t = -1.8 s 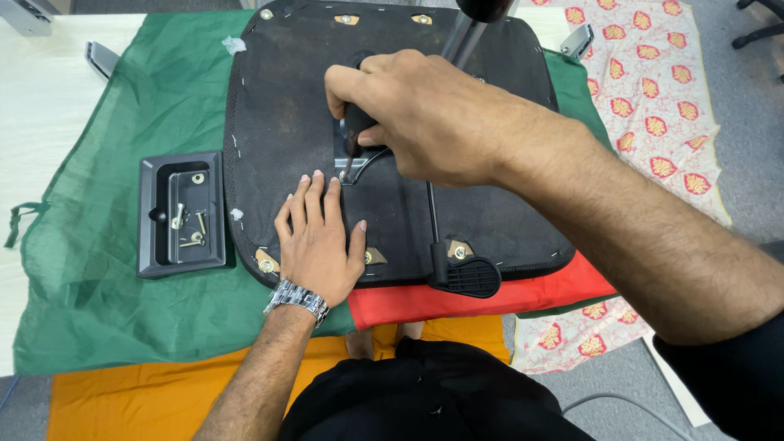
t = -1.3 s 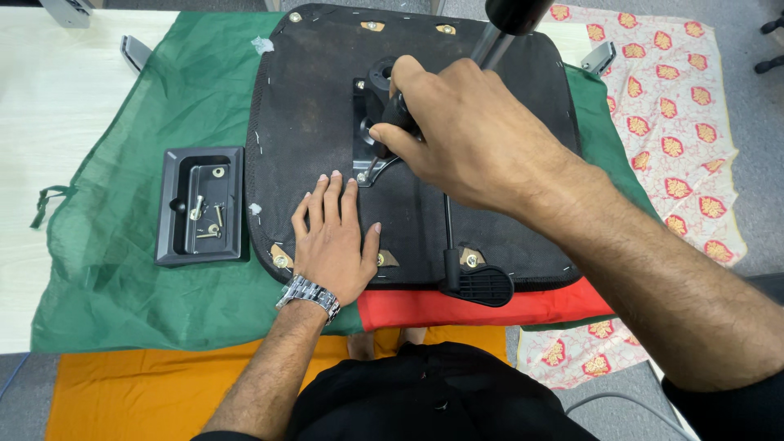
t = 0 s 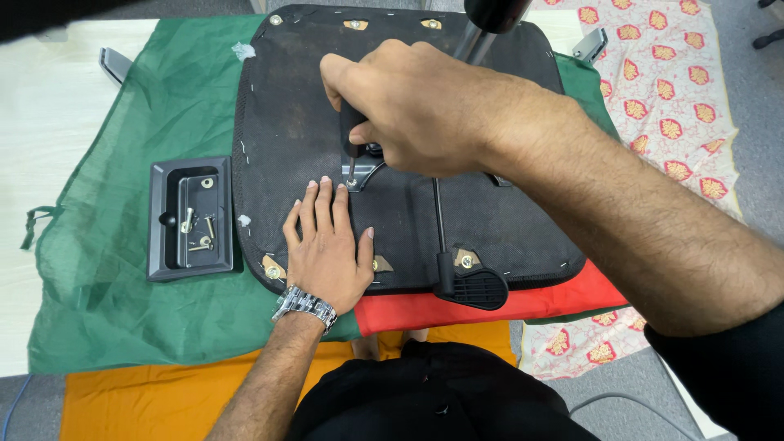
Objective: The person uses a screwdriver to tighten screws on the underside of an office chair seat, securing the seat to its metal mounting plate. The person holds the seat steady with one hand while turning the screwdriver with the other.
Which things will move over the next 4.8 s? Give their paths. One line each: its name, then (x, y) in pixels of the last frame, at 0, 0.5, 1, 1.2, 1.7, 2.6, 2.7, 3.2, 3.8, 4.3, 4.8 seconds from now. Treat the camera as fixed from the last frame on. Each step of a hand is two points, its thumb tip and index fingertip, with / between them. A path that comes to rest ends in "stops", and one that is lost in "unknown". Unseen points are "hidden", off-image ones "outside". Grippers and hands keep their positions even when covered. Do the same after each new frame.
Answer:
black-handled screwdriver: (353, 130) (326, 127) (335, 124) (346, 129) (341, 125) (371, 145) (374, 141) (375, 150) (375, 150) (387, 128) (383, 126)
right hand: (352, 137)/(351, 101) (330, 143)/(327, 115) (338, 142)/(326, 103) (353, 141)/(330, 123) (332, 136)/(340, 88) (372, 164)/(375, 125) (375, 163)/(379, 124) (376, 172)/(383, 135) (372, 172)/(394, 132) (374, 148)/(426, 121) (365, 141)/(388, 110)

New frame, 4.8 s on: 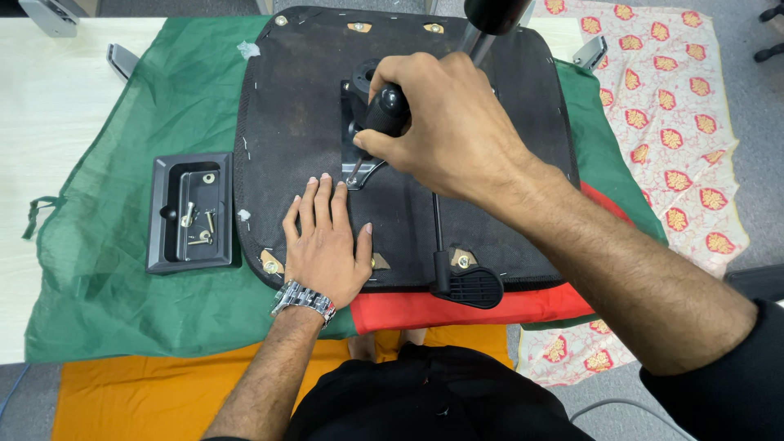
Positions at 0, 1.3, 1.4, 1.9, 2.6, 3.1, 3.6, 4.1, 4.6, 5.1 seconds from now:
black-handled screwdriver: (381, 124) (356, 137) (352, 127) (358, 134) (367, 128) (358, 120) (357, 124) (378, 104) (359, 136) (362, 132)
black star-shaped chair base: (58, 2) (58, 2) (58, 2) (58, 2) outside outside hidden hidden hidden hidden
left hand: (367, 229)/(337, 184) (368, 230)/(337, 185) (367, 229)/(336, 185) (361, 221)/(341, 182) outside outside (315, 152)/(288, 129) (374, 273)/(319, 187) stops
right hand: (364, 138)/(386, 108) (333, 152)/(368, 108) (330, 138)/(386, 110) (337, 150)/(362, 120) (340, 133)/(372, 119) (334, 143)/(372, 115) (324, 144)/(364, 135) (349, 136)/(374, 122) (337, 160)/(358, 136) (338, 156)/(359, 135)

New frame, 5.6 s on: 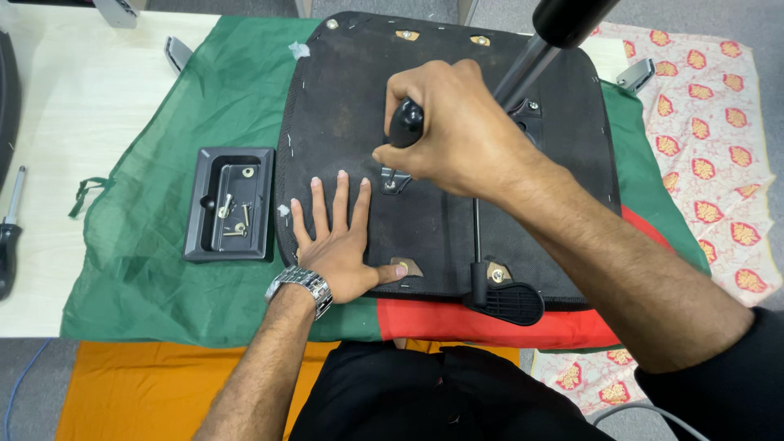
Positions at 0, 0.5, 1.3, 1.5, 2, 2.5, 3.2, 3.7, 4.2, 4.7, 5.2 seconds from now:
black-handled screwdriver: (404, 131) (384, 158) (415, 114) (401, 117) (380, 133) (367, 139) (393, 140) (398, 135) (401, 133) (405, 133) (412, 132)
right hand: (380, 154)/(406, 134) (385, 190)/(392, 170) (385, 157)/(411, 143) (386, 158)/(407, 140) (456, 252)/(488, 214) (459, 250)/(475, 245) stops

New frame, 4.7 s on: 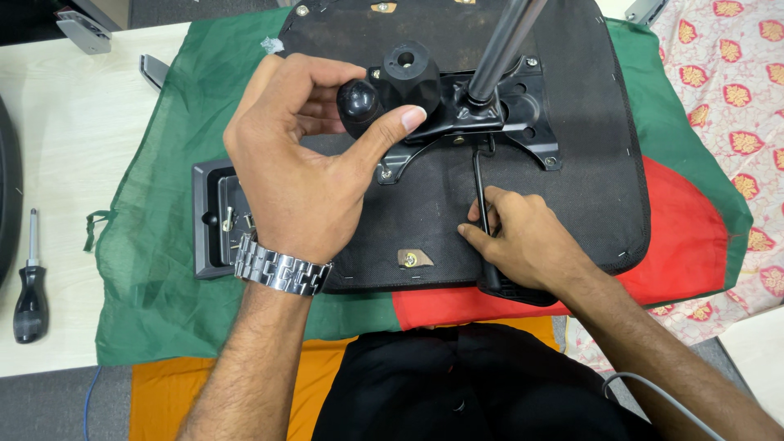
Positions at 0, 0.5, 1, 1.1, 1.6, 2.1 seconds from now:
black-handled screwdriver: (365, 120) (372, 118) (374, 112) (375, 111) (376, 116) (384, 114)
left hand: (417, 109)/(362, 102) (424, 110)/(369, 96) (427, 109)/(371, 98) (428, 109)/(372, 99) (431, 115)/(372, 102) (415, 118)/(405, 63)

